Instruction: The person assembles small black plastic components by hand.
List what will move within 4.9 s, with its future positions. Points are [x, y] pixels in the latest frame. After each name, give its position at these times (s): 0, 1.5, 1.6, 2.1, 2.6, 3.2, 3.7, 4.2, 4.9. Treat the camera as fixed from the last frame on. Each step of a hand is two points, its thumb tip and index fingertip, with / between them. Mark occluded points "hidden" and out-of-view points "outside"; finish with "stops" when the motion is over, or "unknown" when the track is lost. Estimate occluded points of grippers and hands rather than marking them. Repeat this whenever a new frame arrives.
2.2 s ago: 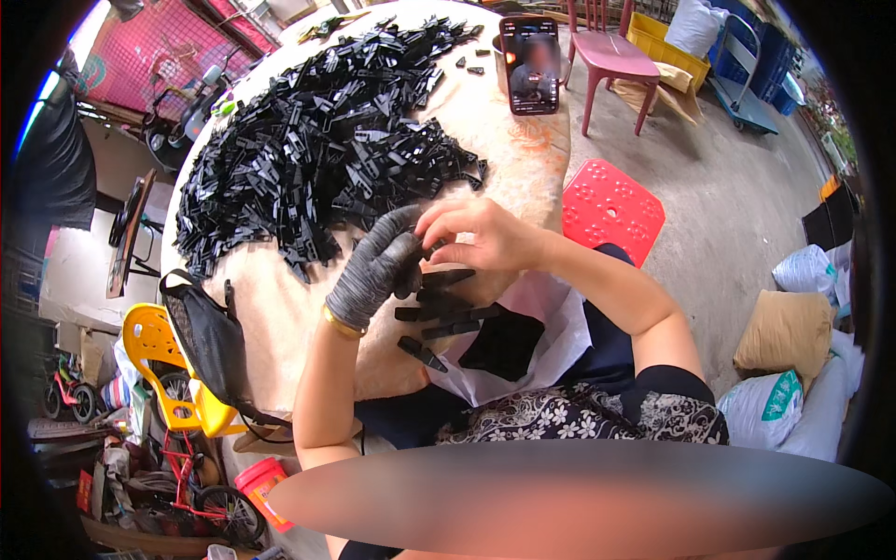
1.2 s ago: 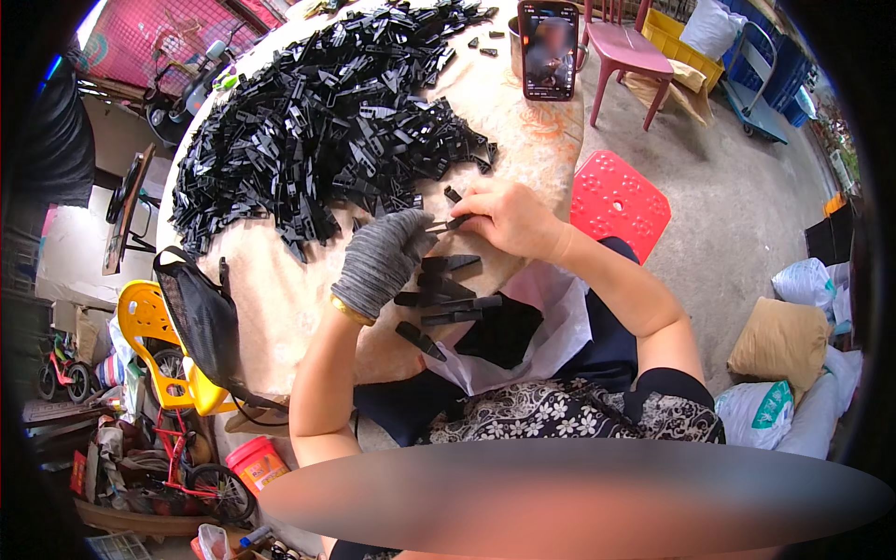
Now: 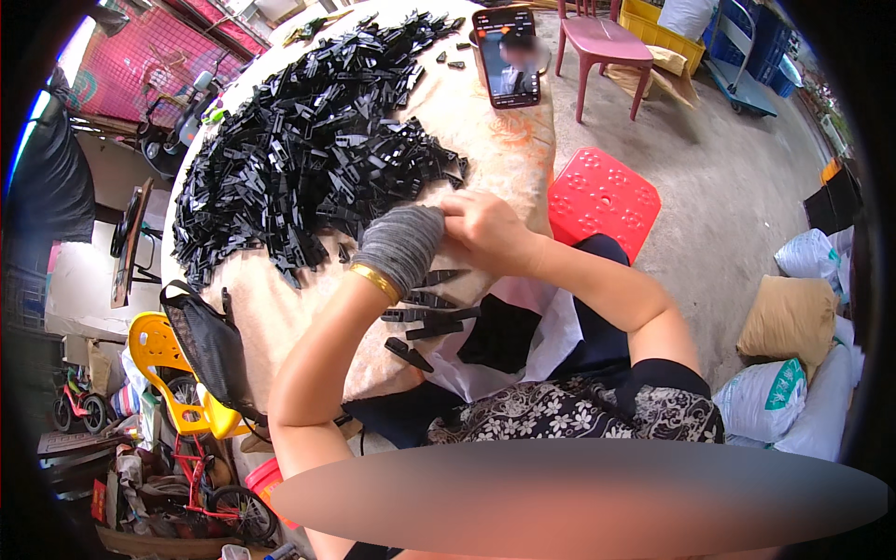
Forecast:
black plastic clip body: hidden [343, 211] [353, 206] [411, 240] [422, 241] [432, 229] [428, 230] [408, 251] [419, 271]
left hand: [431, 241]/[425, 233] [337, 205]/[354, 199] [351, 205]/[366, 203] [407, 249]/[404, 229] [418, 248]/[413, 234] [430, 241]/[414, 229] [420, 238]/[417, 222] [386, 236]/[377, 192] [339, 225]/[334, 213]
right hand: [439, 243]/[440, 232] [442, 229]/[430, 216] [444, 232]/[435, 221] [445, 229]/[443, 223] [435, 235]/[436, 224] [440, 236]/[442, 225] [438, 236]/[432, 221] [432, 246]/[426, 236] [415, 222]/[404, 212]

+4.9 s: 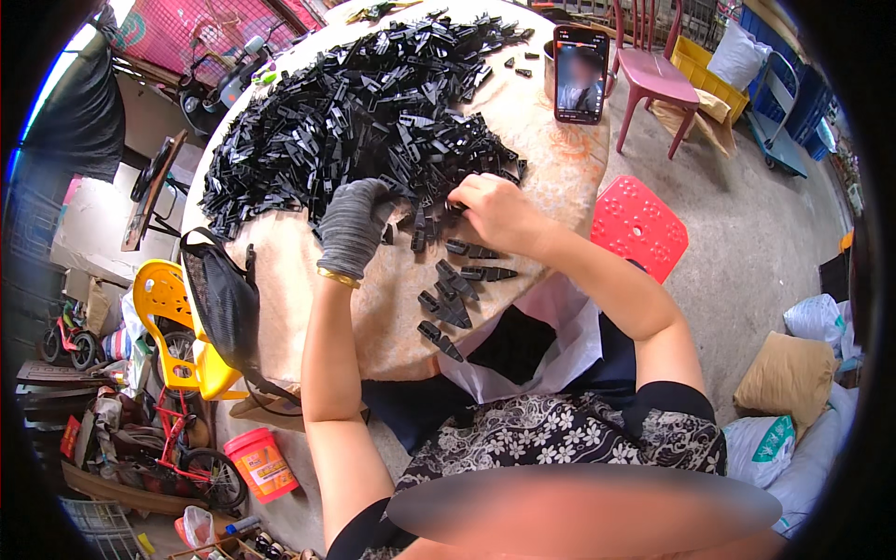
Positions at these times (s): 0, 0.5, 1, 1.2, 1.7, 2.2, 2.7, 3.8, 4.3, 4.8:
black plastic clip body: [388, 199] [424, 208] [428, 208] [444, 218] [452, 217] [457, 230] [461, 234] [461, 232] [508, 269] [511, 267]
small black plastic clip piece: [456, 207] [475, 240] [463, 217] [477, 227] [469, 226] [474, 227] hidden hidden hidden hidden
left hand: [388, 202]/[385, 189] [429, 218]/[429, 203] [426, 217]/[420, 204] [438, 227]/[437, 200] [439, 230]/[442, 210] [447, 239]/[444, 227] [460, 232]/[447, 224] [467, 242]/[470, 187] [407, 216]/[395, 210] [406, 232]/[400, 207]
right hand: [465, 213]/[456, 202] [486, 243]/[477, 235] [476, 220]/[468, 210] [487, 228]/[478, 220] [482, 228]/[471, 222] [485, 226]/[479, 218] [484, 231]/[475, 224] [476, 232]/[468, 224] [501, 253]/[509, 247] [448, 218]/[448, 209]

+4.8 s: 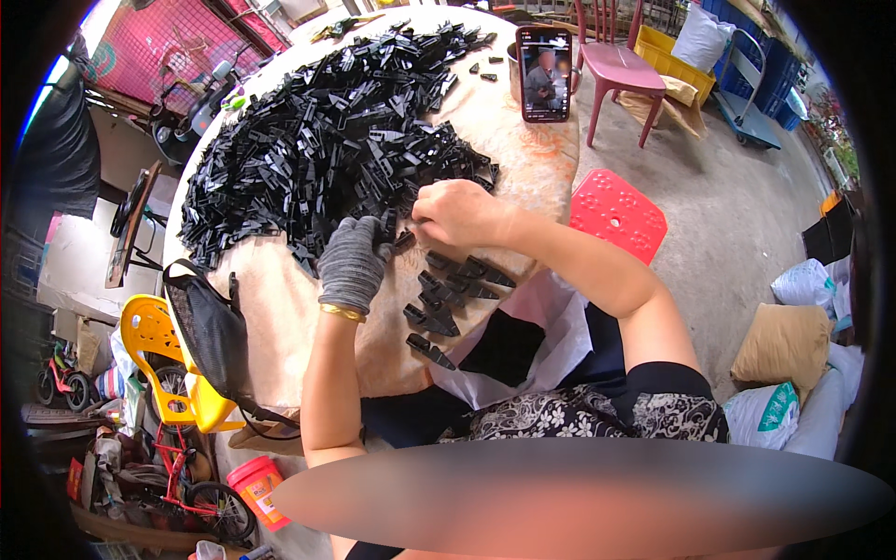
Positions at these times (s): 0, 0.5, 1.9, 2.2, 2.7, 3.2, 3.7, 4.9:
black plastic clip body: [385, 227] [372, 231] [438, 244] [436, 240] [437, 232] [464, 233] hidden hidden
small black plastic clip piece: [416, 221] [442, 238] [449, 234] hidden hidden hidden hidden hidden
small black plastic clip piece: hidden hidden hidden hidden hidden hidden [392, 242] [435, 228]
left hand: [381, 248]/[373, 223] [375, 241]/[366, 226] [434, 249]/[419, 240] [435, 249]/[422, 238] [439, 246]/[429, 225] [390, 242]/[370, 202] [335, 236]/[303, 223] [359, 226]/[351, 221]
right hand: [422, 229]/[421, 221] [453, 238]/[442, 231] [454, 238]/[450, 227] [448, 245]/[447, 231] [449, 244]/[442, 227] [477, 242]/[481, 232] [410, 253]/[404, 236] [443, 233]/[434, 223]

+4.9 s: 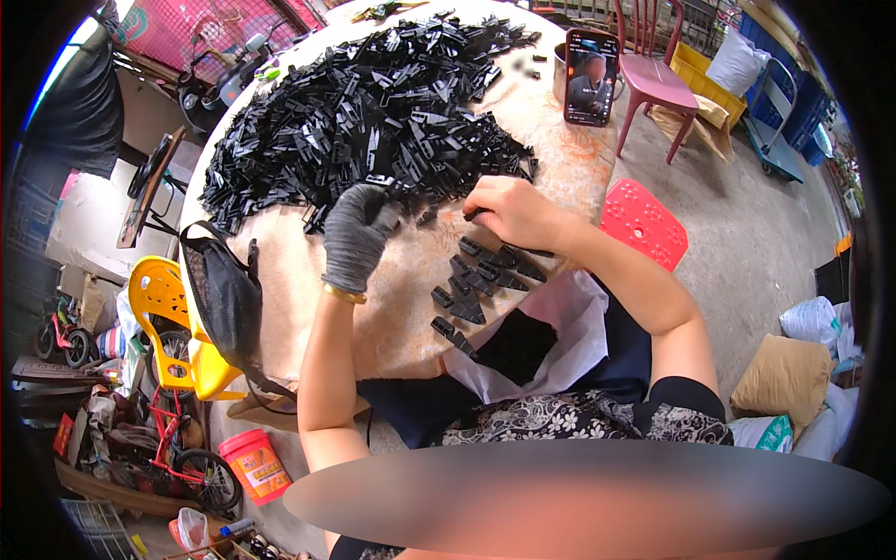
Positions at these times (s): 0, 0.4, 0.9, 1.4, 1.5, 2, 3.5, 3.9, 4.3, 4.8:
black plastic clip body: [391, 204] [434, 225] [442, 225] [446, 233] [446, 232] [457, 228] [453, 227] [501, 281] hidden hidden
small black plastic clip piece: [472, 214] [452, 223] [467, 223] [462, 229] [463, 229] hidden hidden hidden hidden hidden
black plastic clip body: hidden hidden hidden hidden hidden hidden hidden hidden [397, 199] [423, 222]
small black plastic clip piece: hidden hidden hidden hidden hidden hidden hidden hidden [416, 198] [471, 221]
left hand: [395, 204]/[387, 197] [437, 247]/[442, 225] [429, 232]/[426, 221] [436, 244]/[433, 230] [437, 244]/[434, 230] [452, 231]/[443, 221] [456, 234]/[458, 180] [407, 214]/[398, 194] [407, 213]/[403, 201] [440, 231]/[428, 203]
right hand: [479, 221]/[472, 209] [459, 233]/[452, 220] [476, 222]/[467, 214] [474, 227]/[463, 221] [474, 227]/[462, 221] [475, 228]/[464, 218] [459, 228]/[453, 219] [478, 276]/[482, 259] [436, 213]/[431, 210] [479, 222]/[473, 212]

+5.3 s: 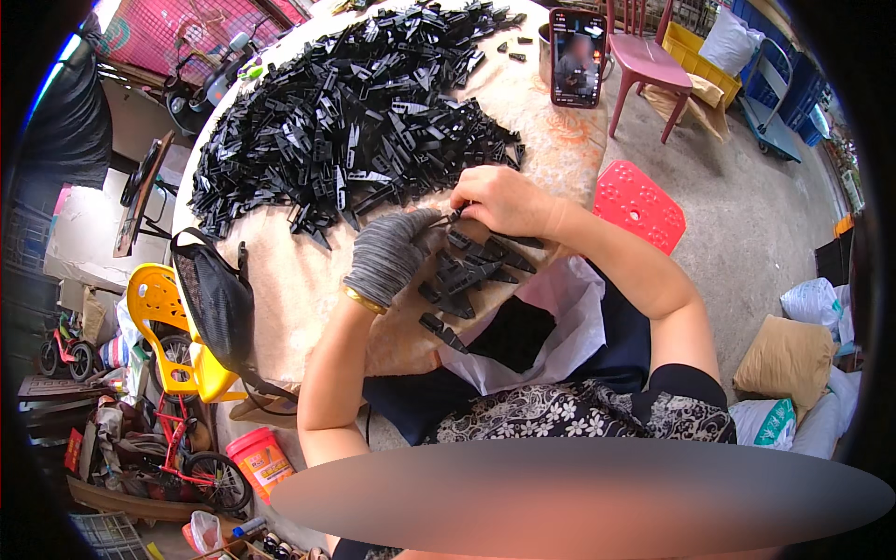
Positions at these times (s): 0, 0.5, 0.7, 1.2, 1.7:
left hand: [440, 235]/[438, 216] [449, 224]/[433, 215] [453, 222]/[433, 213] [450, 224]/[428, 213] [446, 233]/[444, 167]
right hand: [466, 213]/[460, 206] [462, 215]/[457, 206] [465, 217]/[458, 204] [460, 216]/[462, 207] [441, 223]/[433, 208]

